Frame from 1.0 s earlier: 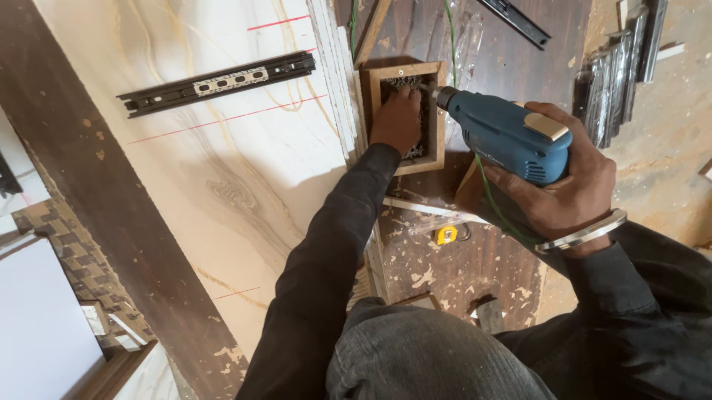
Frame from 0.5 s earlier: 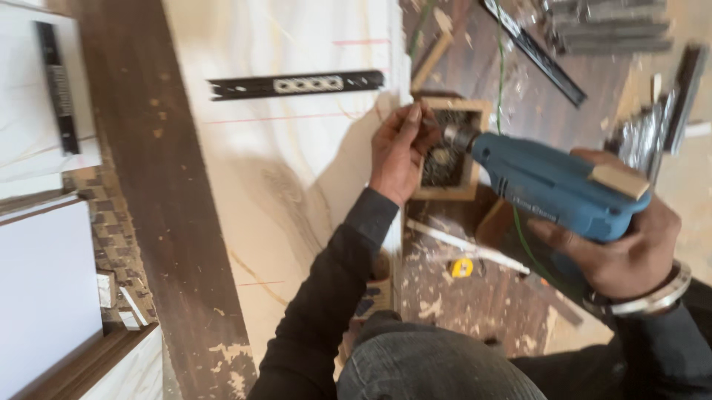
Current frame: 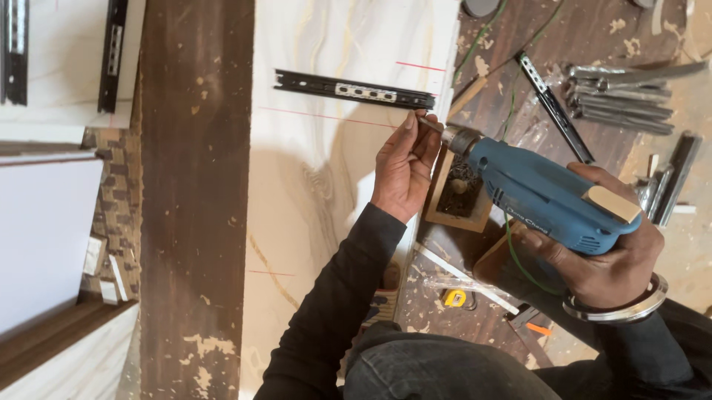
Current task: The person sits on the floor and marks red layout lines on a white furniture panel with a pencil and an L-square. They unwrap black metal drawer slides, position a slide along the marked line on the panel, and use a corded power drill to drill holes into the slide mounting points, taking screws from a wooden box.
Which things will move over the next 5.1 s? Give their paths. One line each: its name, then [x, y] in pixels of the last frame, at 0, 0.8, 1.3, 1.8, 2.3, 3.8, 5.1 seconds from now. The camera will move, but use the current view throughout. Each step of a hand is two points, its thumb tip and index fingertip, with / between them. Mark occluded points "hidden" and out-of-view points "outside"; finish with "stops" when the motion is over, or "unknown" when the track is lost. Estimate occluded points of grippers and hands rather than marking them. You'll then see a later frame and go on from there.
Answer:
blue corded power drill: [540, 194] [364, 71] [356, 59] [369, 68] [375, 90] [437, 184] [451, 162]
black metal drawer slide: [354, 90] [354, 90] [354, 90] [327, 93] [369, 108] [365, 95] [353, 86]
small dark screw: [421, 119] [287, 72] [281, 68] [290, 62] [299, 58] [344, 131] [341, 107]
left hand: [409, 122]/[419, 117] [311, 97]/[310, 69] [313, 98]/[309, 75] [280, 84]/[265, 45] [285, 78]/[279, 51] [303, 87]/[295, 80] [334, 118]/[341, 109]
right hand: [531, 234]/[575, 172] [378, 114]/[371, 31] [367, 98]/[356, 19] [390, 94]/[373, 24] [394, 125]/[394, 51] [438, 220]/[458, 154] [446, 196]/[475, 134]

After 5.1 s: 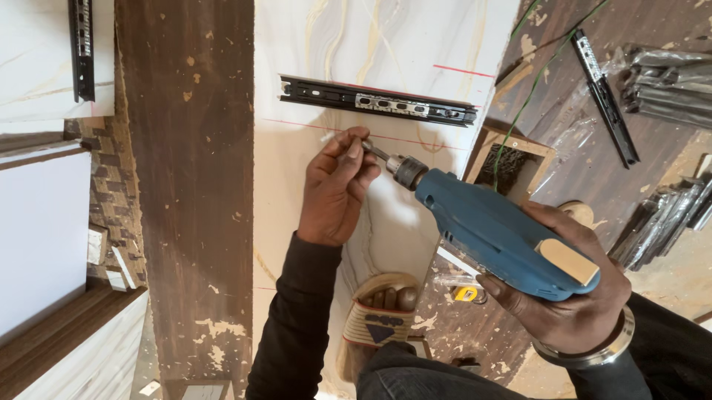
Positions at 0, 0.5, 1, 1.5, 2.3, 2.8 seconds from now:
blue corded power drill: [501, 237] [503, 224] [499, 211] [518, 206] [509, 202] [502, 190]
small dark screw: [365, 144] [360, 135] [349, 129] [367, 135] [352, 151] [345, 135]
left hand: [354, 147]/[362, 133] [349, 131]/[361, 132] [341, 135]/[362, 128] [289, 101]/[285, 65] [294, 97]/[291, 66] [294, 97]/[292, 66]
right hand: [491, 279]/[536, 207] [494, 262]/[537, 191] [500, 260]/[511, 184] [541, 242]/[514, 193] [531, 239]/[507, 188] [525, 228]/[511, 172]

